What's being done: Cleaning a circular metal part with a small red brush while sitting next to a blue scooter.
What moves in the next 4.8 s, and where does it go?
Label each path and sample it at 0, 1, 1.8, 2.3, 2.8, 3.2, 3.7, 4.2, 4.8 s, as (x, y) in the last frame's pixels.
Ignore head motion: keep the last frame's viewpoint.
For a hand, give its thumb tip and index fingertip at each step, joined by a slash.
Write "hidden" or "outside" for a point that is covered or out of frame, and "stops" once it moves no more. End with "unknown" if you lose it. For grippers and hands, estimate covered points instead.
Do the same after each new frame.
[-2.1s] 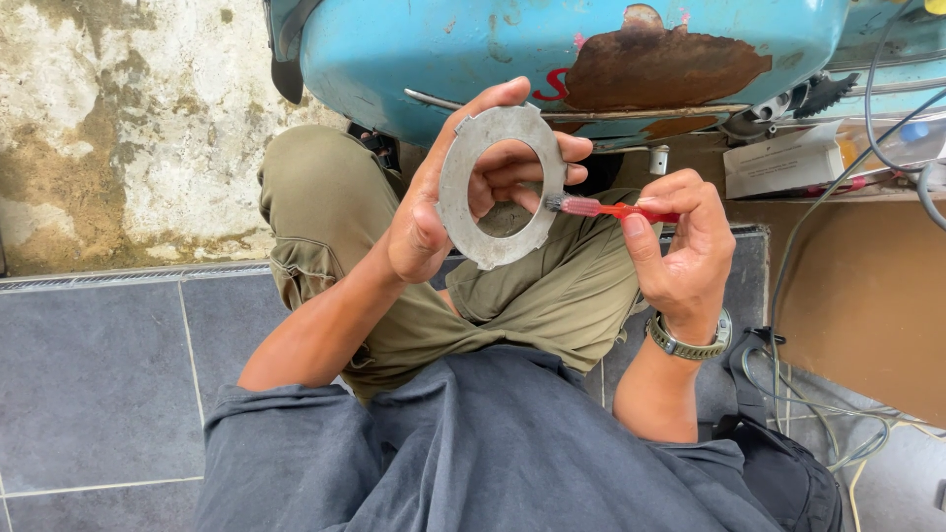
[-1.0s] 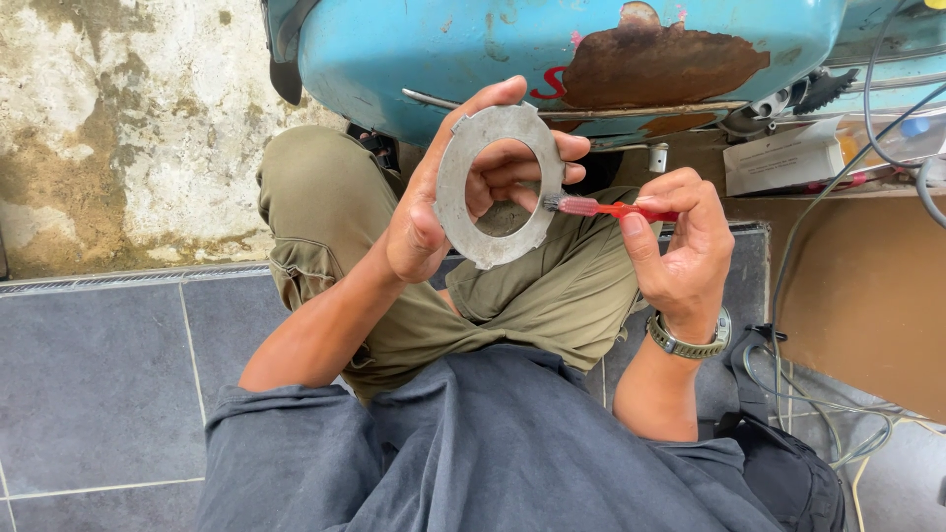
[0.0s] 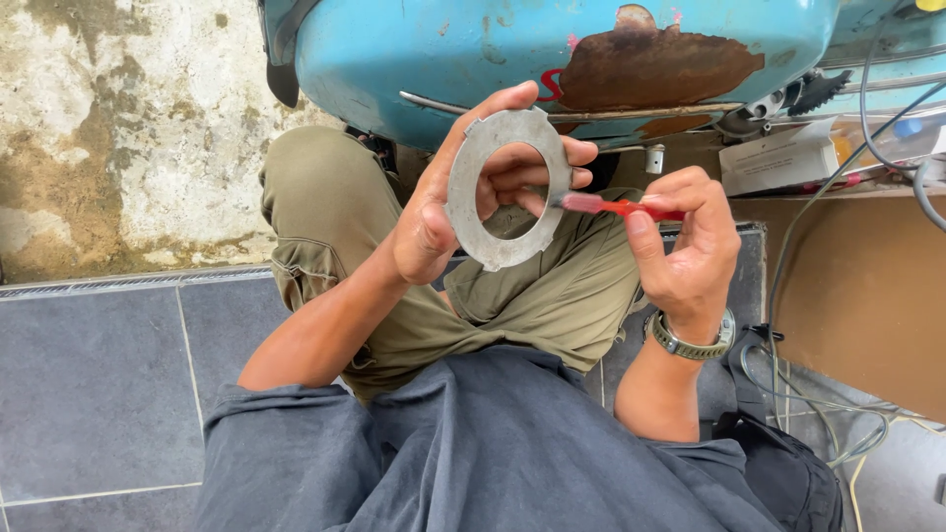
left hand: (428, 219)/(529, 87) (419, 219)/(527, 87) (421, 217)/(525, 86) (419, 220)/(526, 88) (423, 215)/(527, 87) (436, 215)/(534, 85) (440, 218)/(543, 85) (443, 218)/(528, 82) (456, 208)/(544, 77)

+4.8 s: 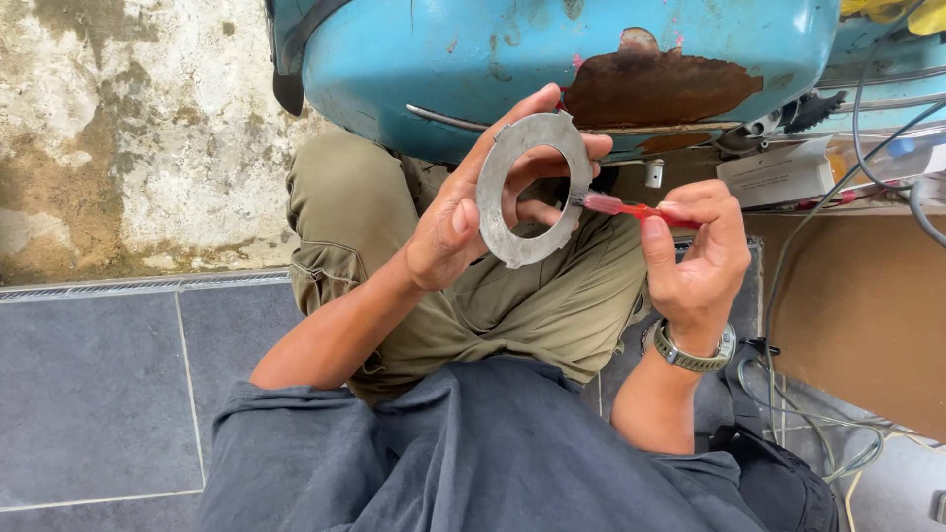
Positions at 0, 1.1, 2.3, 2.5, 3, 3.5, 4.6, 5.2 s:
left hand: (472, 214)/(554, 91) (464, 191)/(554, 88) (469, 178)/(556, 89) stops

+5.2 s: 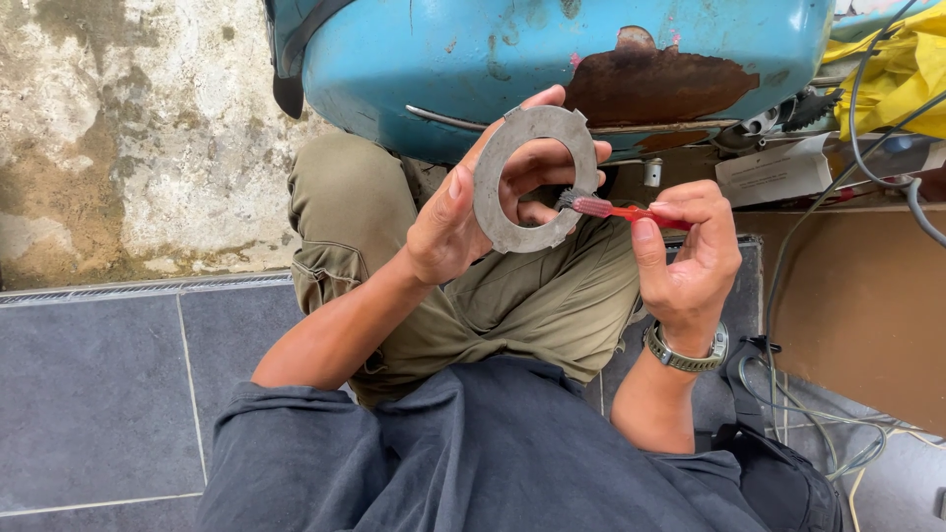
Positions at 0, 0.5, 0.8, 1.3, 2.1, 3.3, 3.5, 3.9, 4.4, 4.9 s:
gray metal ring with tabs: (535, 179) (534, 179) (534, 179) (535, 179) (532, 180) (529, 179) (526, 177) (534, 175) (549, 163) (548, 164)
red toothbrush: (636, 214) (635, 214) (636, 214) (636, 213) (629, 215) (624, 219) (630, 217) (626, 226) (642, 230) (654, 224)
left hand: (463, 177)/(553, 92) (465, 180)/(553, 93) (465, 179)/(553, 91) (464, 179)/(552, 93) (462, 181)/(551, 91) (453, 182)/(545, 88) (449, 187)/(543, 87) (456, 186)/(553, 84) (446, 163)/(573, 77) (442, 164)/(578, 86)
right hand: (642, 222)/(662, 215) (640, 221)/(662, 214) (642, 221)/(662, 214) (641, 221)/(663, 214) (638, 222)/(659, 214) (632, 225)/(652, 217) (634, 224)/(653, 217) (634, 229)/(653, 223) (644, 239)/(662, 233) (657, 235)/(670, 226)

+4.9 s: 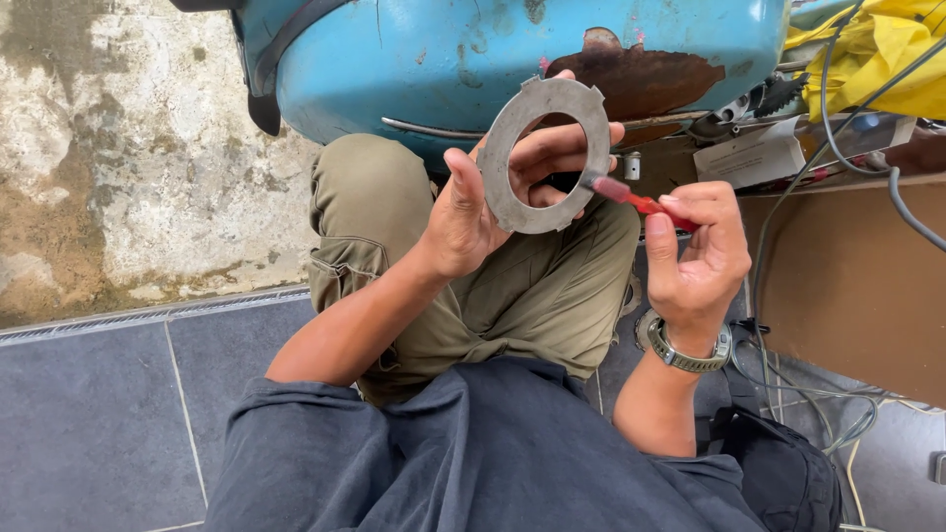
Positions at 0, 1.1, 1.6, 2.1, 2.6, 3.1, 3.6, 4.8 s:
gray metal ring with tabs: (544, 155) (531, 161) (531, 165) (536, 159) (532, 144) (532, 59) (512, 59) (508, 97)
red toothbrush: (647, 207) (646, 203) (644, 200) (643, 204) (646, 193) (639, 139) (629, 143) (657, 170)
left hand: (444, 161)/(565, 79) (439, 162)/(544, 73) (445, 178)/(544, 80) (453, 167)/(552, 74) (427, 139)/(557, 49) (420, 56)/outside (400, 44)/outside (414, 64)/(543, 12)
right hand: (651, 218)/(663, 208) (651, 211)/(661, 198) (651, 210)/(662, 201) (653, 215)/(663, 200) (663, 203)/(681, 179) (650, 158)/(667, 145) (640, 161)/(655, 142) (693, 219)/(713, 211)

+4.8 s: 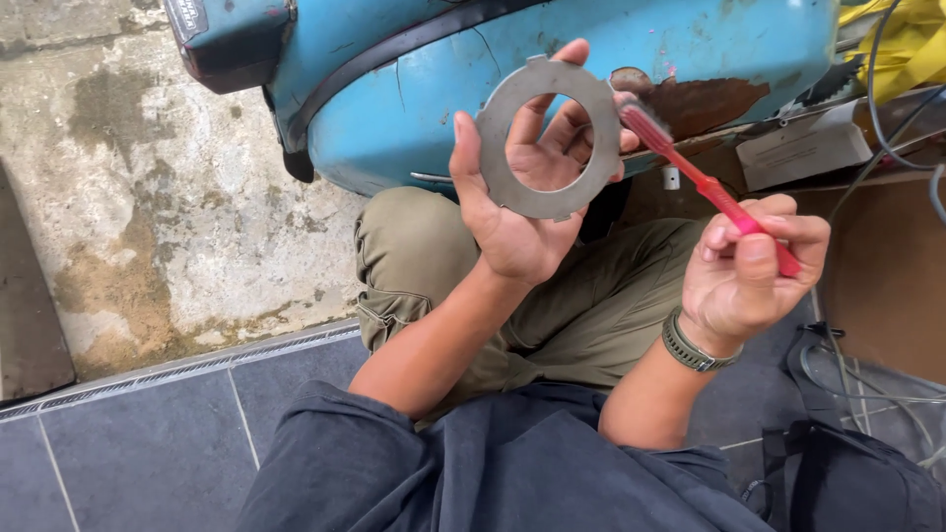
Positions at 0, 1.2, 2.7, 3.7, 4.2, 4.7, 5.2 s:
gray metal ring with tabs: (548, 139) (570, 191) (606, 217) (601, 221) (600, 227) stops
red toothbrush: (709, 188) (699, 214) (719, 237) (704, 227) stops
left hand: (454, 121)/(576, 52) (493, 173)/(583, 121) (537, 189)/(629, 145) (537, 193)/(623, 158) (538, 194)/(625, 159) stops
right hand: (755, 237)/(777, 227) (760, 230)/(737, 221) (762, 259)/(761, 249) (750, 247)/(743, 238) (749, 253)/(742, 241) stops

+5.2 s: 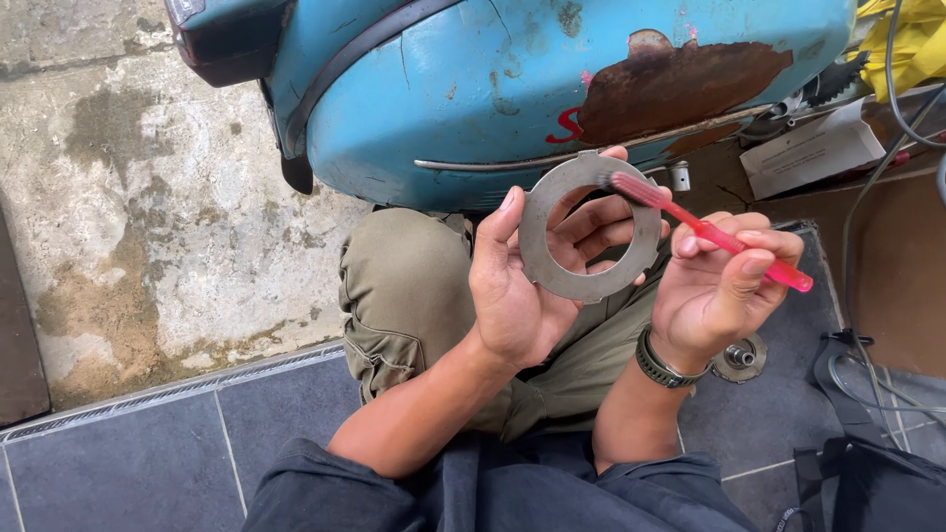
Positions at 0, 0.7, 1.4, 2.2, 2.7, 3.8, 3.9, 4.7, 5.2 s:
red toothbrush: (708, 231) (712, 233) (708, 224) (684, 233) (695, 231) (694, 229) stops
left hand: (514, 190)/(615, 154) (511, 190)/(616, 156) (498, 191)/(597, 166) (510, 197)/(613, 164) (503, 199)/(603, 179) stops
right hand: (763, 261)/(753, 242) (764, 260)/(761, 242) (738, 264)/(753, 241) (714, 265)/(729, 246) (729, 264)/(744, 245) (728, 263)/(742, 244) (728, 263)/(742, 244) (727, 264)/(739, 243) (723, 262)/(734, 240)

